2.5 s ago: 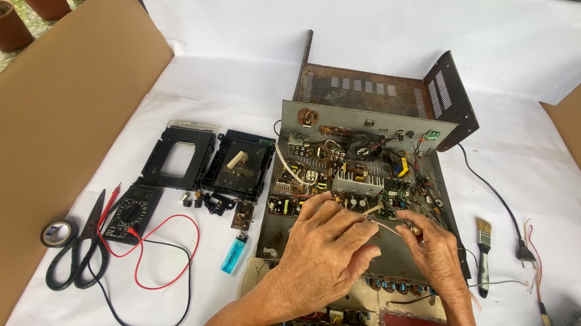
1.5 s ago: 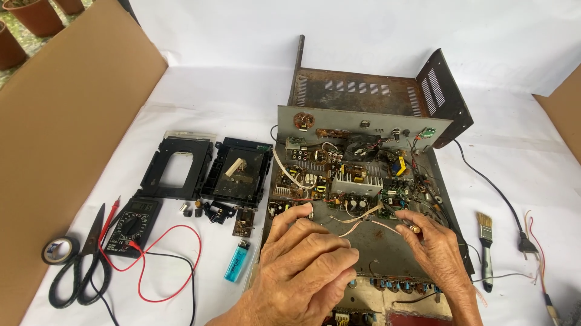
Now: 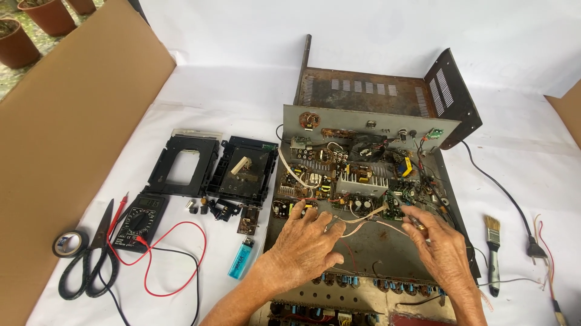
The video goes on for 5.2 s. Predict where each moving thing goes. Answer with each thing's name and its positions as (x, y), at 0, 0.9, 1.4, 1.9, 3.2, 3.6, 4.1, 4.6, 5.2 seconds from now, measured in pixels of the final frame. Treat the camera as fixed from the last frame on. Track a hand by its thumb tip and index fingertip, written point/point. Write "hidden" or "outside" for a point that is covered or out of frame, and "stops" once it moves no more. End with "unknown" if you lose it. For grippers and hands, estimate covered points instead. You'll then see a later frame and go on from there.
clear-handled tester screwdriver: (413, 222) (415, 223) (419, 226) (415, 229) (412, 222) (417, 223) (411, 237) (406, 236) (409, 228)
left hand: (341, 258)/(341, 225) (338, 256)/(338, 223) (337, 257)/(339, 224) (335, 251)/(335, 220) (334, 251)/(335, 220) (334, 249)/(335, 223) (334, 251)/(335, 223) (335, 252)/(332, 222) (347, 237)/(346, 215)
right hand: (405, 230)/(404, 209) (408, 232)/(407, 210) (415, 227)/(414, 212) (409, 229)/(409, 212) (405, 231)/(406, 211) (415, 230)/(413, 217) (404, 238)/(400, 228) (395, 232)/(389, 223) (399, 228)/(396, 217)

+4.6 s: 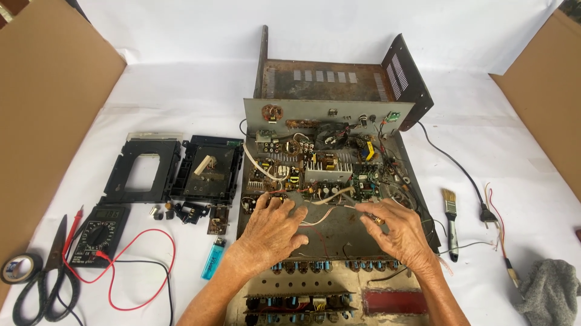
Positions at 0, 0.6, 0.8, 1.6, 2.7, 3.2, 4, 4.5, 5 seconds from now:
clear-handled tester screwdriver: (370, 216) (373, 207) (373, 206) (376, 203) (379, 204) (389, 200) (385, 177) (392, 181) (374, 193)
short beige ribbon cable: (336, 195) (334, 187) (336, 185) (338, 181) (350, 169) stops
left hand: (307, 239)/(302, 210) (317, 223)/(316, 201) (317, 221)/(315, 201) (325, 213)/(320, 189) (315, 233)/(310, 202) (286, 203)/(280, 211) (297, 204)/(299, 202) (299, 213)/(300, 210) (286, 234)/(287, 229)
right hand: (361, 212)/(355, 205) (364, 208)/(361, 198) (365, 206)/(362, 197) (370, 204)/(366, 195) (374, 206)/(369, 196) (381, 203)/(380, 191) (373, 181)/(367, 172) (383, 187)/(378, 175) (367, 196)/(364, 183)

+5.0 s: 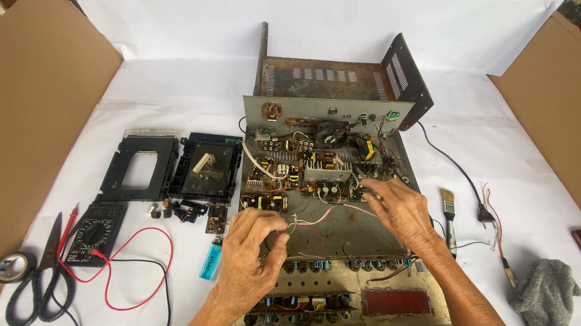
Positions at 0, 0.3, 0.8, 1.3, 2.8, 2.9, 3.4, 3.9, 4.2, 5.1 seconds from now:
left hand: (285, 234)/(286, 229) (268, 250)/(269, 243) (252, 239)/(251, 229) (235, 234)/(236, 230) (248, 242)/(250, 240) (248, 243)/(251, 242) (246, 244)/(250, 243) (249, 245)/(254, 246) stops
right hand: (365, 196)/(363, 183) (360, 200)/(358, 186) (367, 195)/(367, 180) (363, 195)/(364, 181) (368, 184)/(367, 185) stops

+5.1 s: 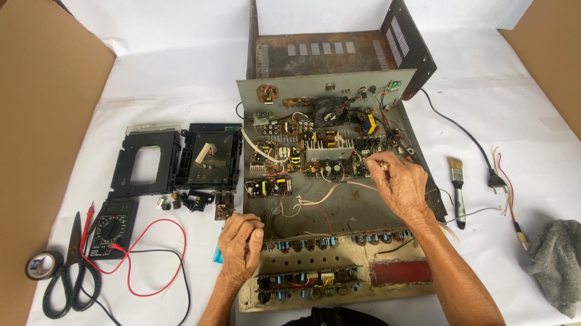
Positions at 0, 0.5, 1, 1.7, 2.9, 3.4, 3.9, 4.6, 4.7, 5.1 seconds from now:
clear-handled tester screwdriver: (381, 165) (380, 164) (401, 160) (411, 208) (372, 177) (352, 177) (343, 180) stops
short white cable: (329, 180) (329, 180) (329, 180) (329, 182) (311, 183) (294, 188) (292, 190) (293, 171) (297, 169) (309, 158)
left hand: (258, 230)/(262, 228) (257, 227)/(263, 226) (266, 226)/(266, 211) (313, 202)/(312, 202) (298, 188)/(304, 187) (275, 197)/(278, 192) (273, 205)/(275, 200) (273, 169)/(280, 166) (281, 163)/(286, 160) (295, 150)/(299, 146)
right hand: (372, 161)/(373, 160) (371, 162)/(373, 160) (397, 157)/(391, 154) (407, 208)/(396, 205) (371, 183)/(363, 173) (345, 181)/(341, 173) (339, 183)/(336, 175) stops

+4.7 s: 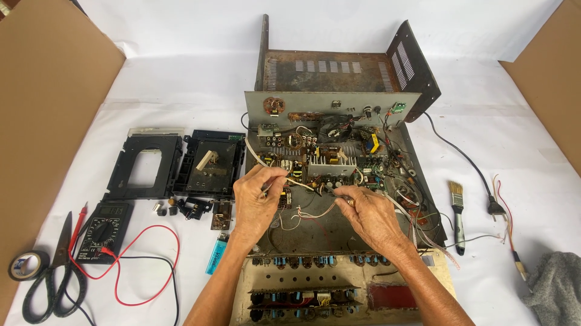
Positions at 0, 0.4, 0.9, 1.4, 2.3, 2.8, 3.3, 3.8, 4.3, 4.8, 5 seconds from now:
clear-handled tester screwdriver: (344, 197) (341, 201) (352, 196) (348, 201) (526, 276) (511, 269) (503, 282) (485, 270) (457, 272) stops
long pink and white wire: (330, 208) (330, 208) (330, 208) (330, 208) (341, 219) (363, 231) (363, 231) (347, 224) (367, 232) (320, 221) (312, 224)
short white cable: (299, 184) (312, 174) (294, 178) (306, 176) hidden hidden hidden hidden hidden hidden hidden
left hand: (283, 177)/(288, 174) (299, 164)/(302, 160) (285, 160)/(305, 179) (300, 181)/(320, 190) (318, 217)/(320, 225) (313, 248)/(346, 230) (365, 263)/(383, 254) (362, 253)/(364, 254) (347, 230)/(347, 236) (325, 231)/(329, 226) (324, 224)/(325, 226)
right hand: (339, 199)/(337, 193) (338, 201)/(337, 193) (351, 196)/(344, 194) (348, 198)/(342, 196) (532, 285)/(529, 274) (514, 278)/(512, 268) (501, 290)/(511, 287) (476, 284)/(478, 274) (411, 268)/(409, 254) (329, 219)/(334, 216) (323, 214)/(324, 211)

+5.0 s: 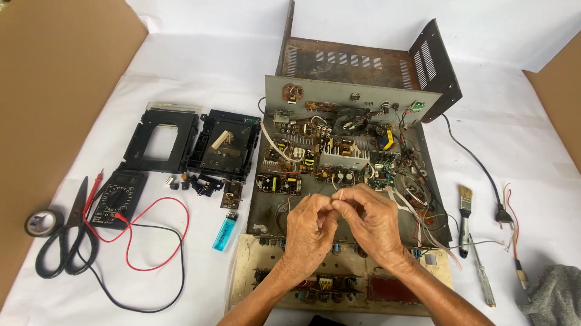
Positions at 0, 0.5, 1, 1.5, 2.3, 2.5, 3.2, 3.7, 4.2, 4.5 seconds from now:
long pink and white wire: (333, 200) (329, 196) (318, 195) (307, 202) (304, 209) (304, 213) (313, 208) (306, 205) (297, 211) (297, 215)
left hand: (332, 211)/(333, 213) (322, 208)/(321, 214) (309, 213)/(309, 215) (298, 217)/(301, 217) (291, 217)/(296, 205) (295, 220)/(300, 205) (306, 203)/(306, 201) (296, 205)/(299, 208) (281, 224)/(286, 227) (304, 239)/(276, 247)
right hand: (333, 201)/(334, 198) (334, 193)/(325, 188) (325, 186)/(322, 192) (315, 186)/(318, 195) (318, 214)/(325, 222) (314, 207)/(320, 219) (326, 205)/(326, 216) (318, 213)/(324, 222) (315, 228)/(323, 227) (316, 233)/(320, 238)

